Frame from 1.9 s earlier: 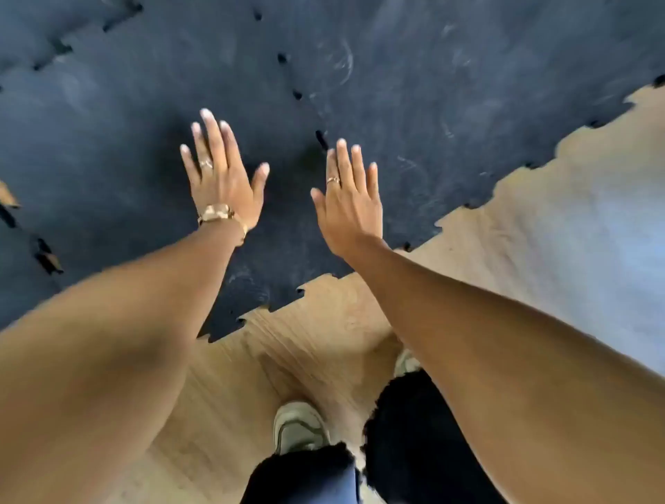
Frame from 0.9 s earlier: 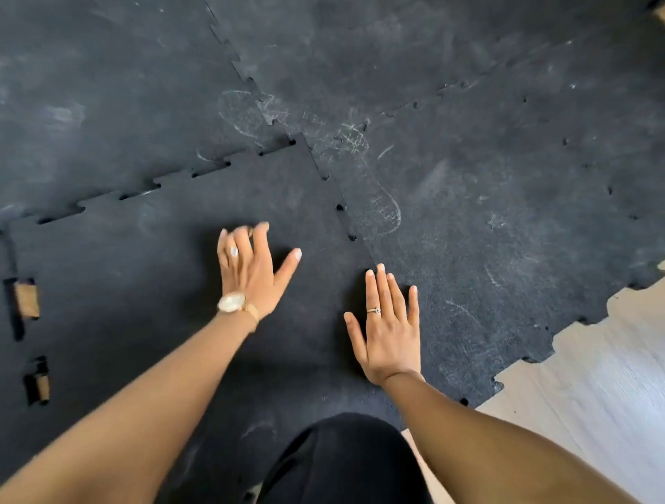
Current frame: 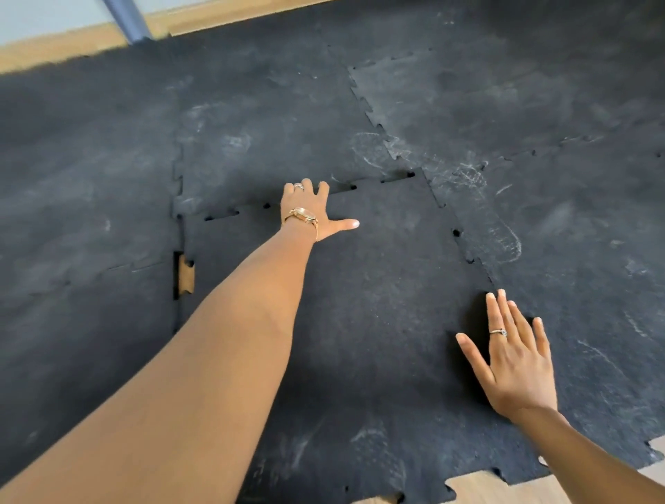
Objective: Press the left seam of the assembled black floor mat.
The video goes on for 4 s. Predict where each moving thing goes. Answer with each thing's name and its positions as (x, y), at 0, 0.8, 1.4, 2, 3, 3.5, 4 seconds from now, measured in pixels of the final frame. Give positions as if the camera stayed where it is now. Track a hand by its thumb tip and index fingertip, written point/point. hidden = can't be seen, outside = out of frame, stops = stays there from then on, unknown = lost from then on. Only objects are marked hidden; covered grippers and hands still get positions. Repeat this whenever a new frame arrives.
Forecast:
black interlocking floor mat tile: (332, 312) (322, 324) (332, 330) (337, 325) (335, 333) (328, 341) (319, 346)
left hand: (357, 225)/(319, 186) (325, 237)/(275, 207) (256, 305)/(176, 291) (242, 308)/(189, 297) (215, 331)/(174, 312) (225, 327)/(171, 314) (224, 330)/(173, 314)
right hand: (465, 336)/(494, 299) (465, 340)/(495, 302) (311, 421)/(370, 327) (367, 425)/(358, 334) (328, 484)/(310, 388) (360, 325)/(415, 264) (403, 327)/(450, 250)

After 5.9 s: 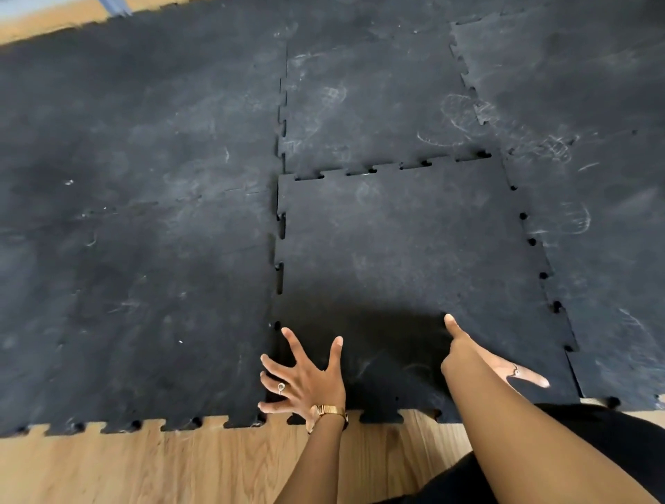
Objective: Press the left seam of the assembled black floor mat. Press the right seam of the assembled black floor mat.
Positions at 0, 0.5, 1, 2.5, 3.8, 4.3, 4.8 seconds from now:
black interlocking floor mat tile: (405, 272) (407, 273) (407, 268) (401, 258) (429, 259) (422, 259) (408, 257)
left hand: (337, 337)/(286, 329) (341, 348)/(298, 330) (343, 340)/(299, 326) (564, 296)/(536, 234) (587, 346)/(579, 308) (584, 347)/(584, 308) (490, 300)/(459, 257)

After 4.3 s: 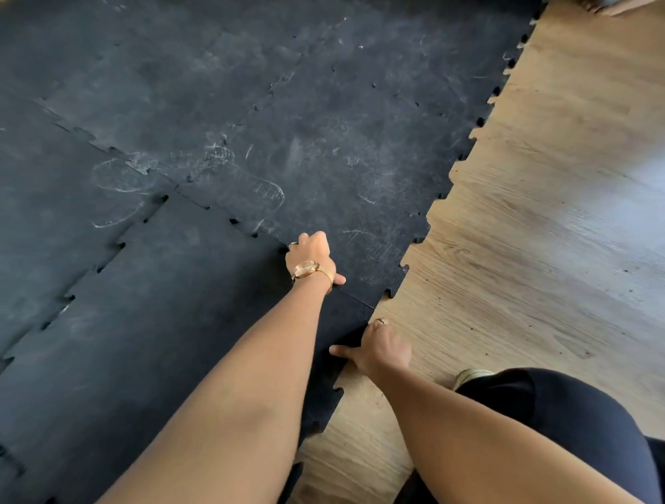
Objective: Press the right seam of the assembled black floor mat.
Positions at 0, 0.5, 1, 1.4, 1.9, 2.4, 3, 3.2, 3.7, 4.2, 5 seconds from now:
black interlocking floor mat tile: (185, 338) (178, 344) (176, 362) stops
left hand: (344, 279)/(323, 255) (262, 315)/(220, 299) (212, 269)/(172, 284) (214, 270)/(172, 284) (212, 270)/(170, 285) (213, 269)/(172, 283) (211, 269)/(170, 283) (213, 272)/(174, 287) (155, 246)/(116, 264) stops
right hand: (330, 346)/(374, 332) (334, 274)/(346, 274) (318, 228)/(351, 215) (321, 230)/(346, 209) (305, 214)/(339, 207) (284, 220)/(315, 212) (234, 201)/(263, 184) (233, 205)/(259, 182) (234, 208)/(257, 186) (253, 201)/(265, 184) (198, 175)/(222, 160)

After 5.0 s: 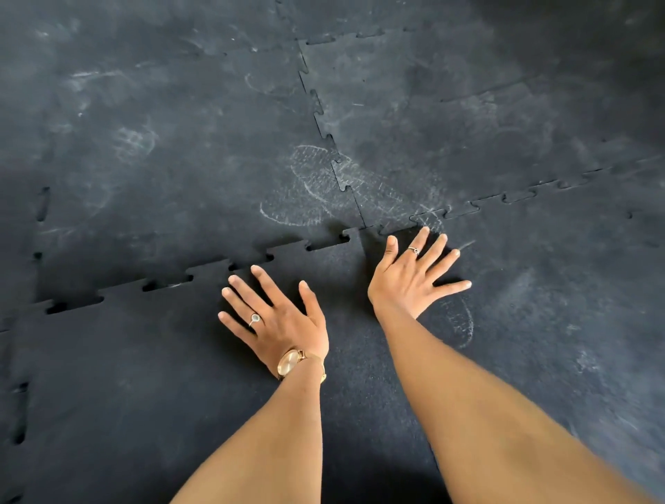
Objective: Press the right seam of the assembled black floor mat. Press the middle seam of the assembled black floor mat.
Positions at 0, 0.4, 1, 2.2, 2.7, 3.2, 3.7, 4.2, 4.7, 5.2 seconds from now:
left hand: (300, 289)/(252, 275) (299, 287)/(253, 275) (301, 289)/(254, 276) (318, 288)/(301, 253) (211, 252)/(192, 213) (210, 215)/(173, 193) (220, 212)/(188, 181) (225, 203)/(187, 174) (214, 202)/(164, 176) (186, 145)/(125, 113)
right hand: (397, 240)/(429, 234) (371, 172)/(395, 175) (340, 177)/(357, 171) (324, 192)/(347, 182) (320, 192)/(347, 182) (321, 186)/(345, 167) (258, 191)/(274, 159) (281, 169)/(298, 134) (265, 197)/(287, 173) (266, 197)/(284, 176)

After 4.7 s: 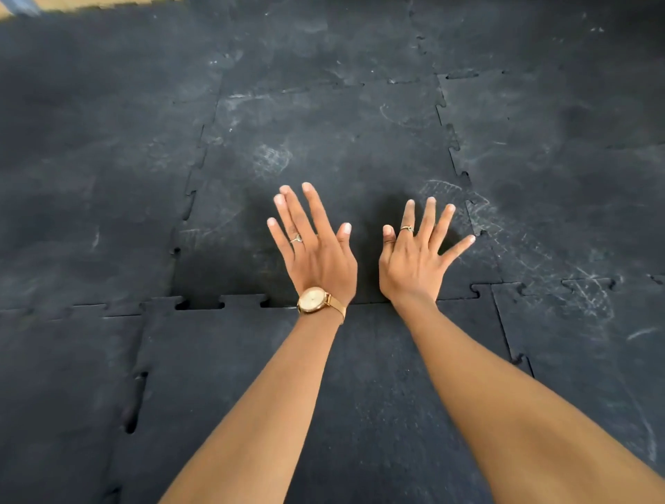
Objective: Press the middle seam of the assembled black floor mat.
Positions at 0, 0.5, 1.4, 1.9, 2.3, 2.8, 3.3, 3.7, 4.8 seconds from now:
left hand: (342, 227)/(303, 194) (341, 168)/(294, 132) (267, 318)/(222, 293) (268, 317)/(230, 292) (270, 343)/(239, 300) (273, 336)/(247, 308) (205, 364)/(188, 321) (206, 359)/(152, 319) (200, 243)/(178, 212)
right hand: (391, 228)/(416, 205) (391, 228)/(412, 208) (354, 280)/(387, 251) (343, 292)/(439, 276) (336, 293)/(432, 276) (337, 293)/(434, 275) (340, 294)/(412, 289) (318, 342)/(366, 320) (298, 349)/(350, 326)

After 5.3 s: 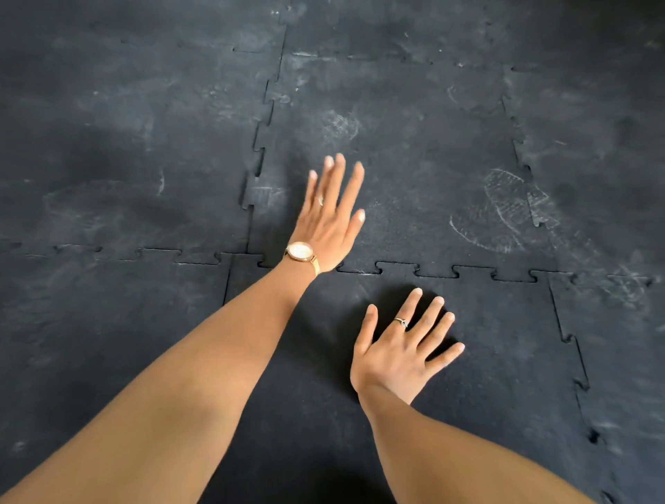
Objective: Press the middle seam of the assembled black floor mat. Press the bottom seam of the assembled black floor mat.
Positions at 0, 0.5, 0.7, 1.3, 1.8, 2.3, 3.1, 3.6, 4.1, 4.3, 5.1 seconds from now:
left hand: (360, 201)/(352, 156) (229, 271)/(192, 234) (264, 345)/(223, 300) (279, 359)/(275, 303) (281, 363)/(276, 306) (275, 396)/(244, 332) (211, 444)/(129, 424) (207, 419)/(146, 389) (216, 477)/(145, 446) (215, 481)/(139, 454) outside
right hand: (376, 312)/(418, 297) (375, 311)/(419, 296) (370, 313)/(416, 297) (314, 409)/(363, 381) (313, 411)/(362, 379) (316, 410)/(365, 379) (312, 469)/(359, 409) (310, 464)/(356, 407) stops

